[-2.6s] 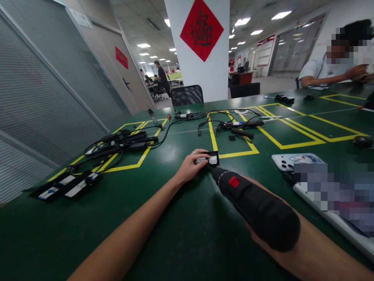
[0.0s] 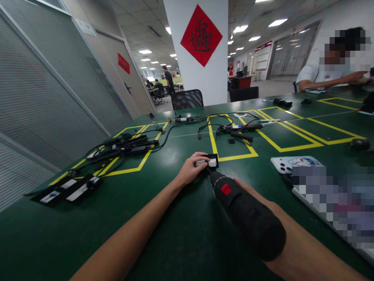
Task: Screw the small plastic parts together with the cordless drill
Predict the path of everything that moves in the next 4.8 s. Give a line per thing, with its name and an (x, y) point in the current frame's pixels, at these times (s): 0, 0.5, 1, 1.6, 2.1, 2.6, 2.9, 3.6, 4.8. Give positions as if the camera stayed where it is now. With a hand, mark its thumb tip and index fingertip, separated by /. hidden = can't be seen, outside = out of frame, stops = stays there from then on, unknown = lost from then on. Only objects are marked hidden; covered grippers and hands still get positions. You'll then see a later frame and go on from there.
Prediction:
black and red cordless drill: (248, 215) hidden hidden (248, 209) (249, 209) (250, 208) (251, 209) (251, 206) (248, 204)

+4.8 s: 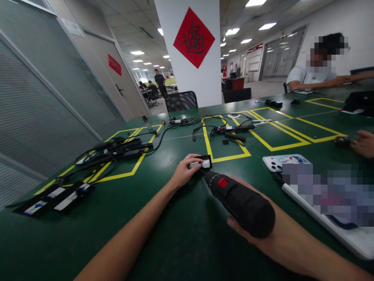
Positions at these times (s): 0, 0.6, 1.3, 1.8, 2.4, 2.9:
black and red cordless drill: (241, 203) (222, 207) (233, 217) stops
left hand: (201, 165)/(204, 163) (199, 167)/(203, 161) (201, 173)/(200, 160) stops
right hand: (242, 223)/(229, 179) (235, 231)/(225, 184) (202, 164)/(201, 157) (202, 170)/(201, 162) (204, 167)/(203, 162) (201, 165)/(201, 158)

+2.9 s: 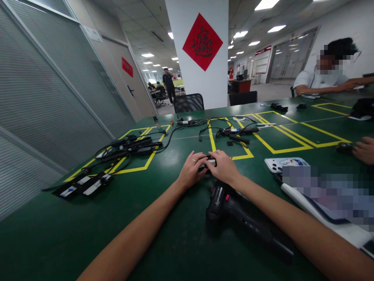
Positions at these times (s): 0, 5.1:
small black plastic part with white label: (207, 163) (98, 211)
left hand: (205, 168)/(209, 160) (198, 180)/(194, 163)
right hand: (207, 162)/(207, 156) (201, 160)/(200, 158)

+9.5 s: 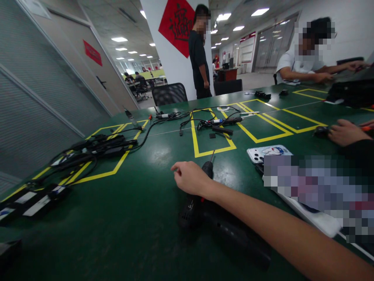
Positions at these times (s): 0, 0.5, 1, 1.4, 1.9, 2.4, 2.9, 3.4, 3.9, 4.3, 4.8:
small black plastic part with white label: (7, 254) (7, 254) (115, 194) (167, 166) (173, 164) (174, 169) (174, 170) (174, 171) (175, 168) (176, 169) (181, 166)

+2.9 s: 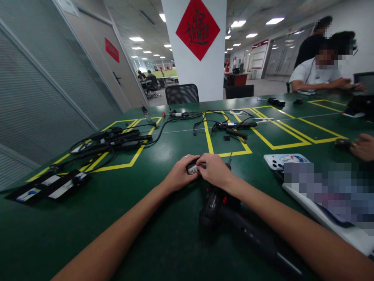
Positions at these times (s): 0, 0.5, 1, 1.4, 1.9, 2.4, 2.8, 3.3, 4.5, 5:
black and red cordless drill: (231, 214) (231, 214) (231, 214) (231, 214) (231, 214) (225, 208) (260, 191) (293, 193) (265, 187) (272, 194)
small black plastic part with white label: (194, 168) (193, 169) (194, 166) (195, 166) (202, 164) stops
right hand: (195, 167)/(196, 166) (195, 167)/(196, 166) (196, 164)/(198, 163) (198, 163)/(199, 162) (209, 168)/(206, 160) (232, 225)/(226, 189) (258, 211)/(259, 181) (269, 211)/(259, 206) (255, 203)/(250, 213) (262, 216)/(253, 216)

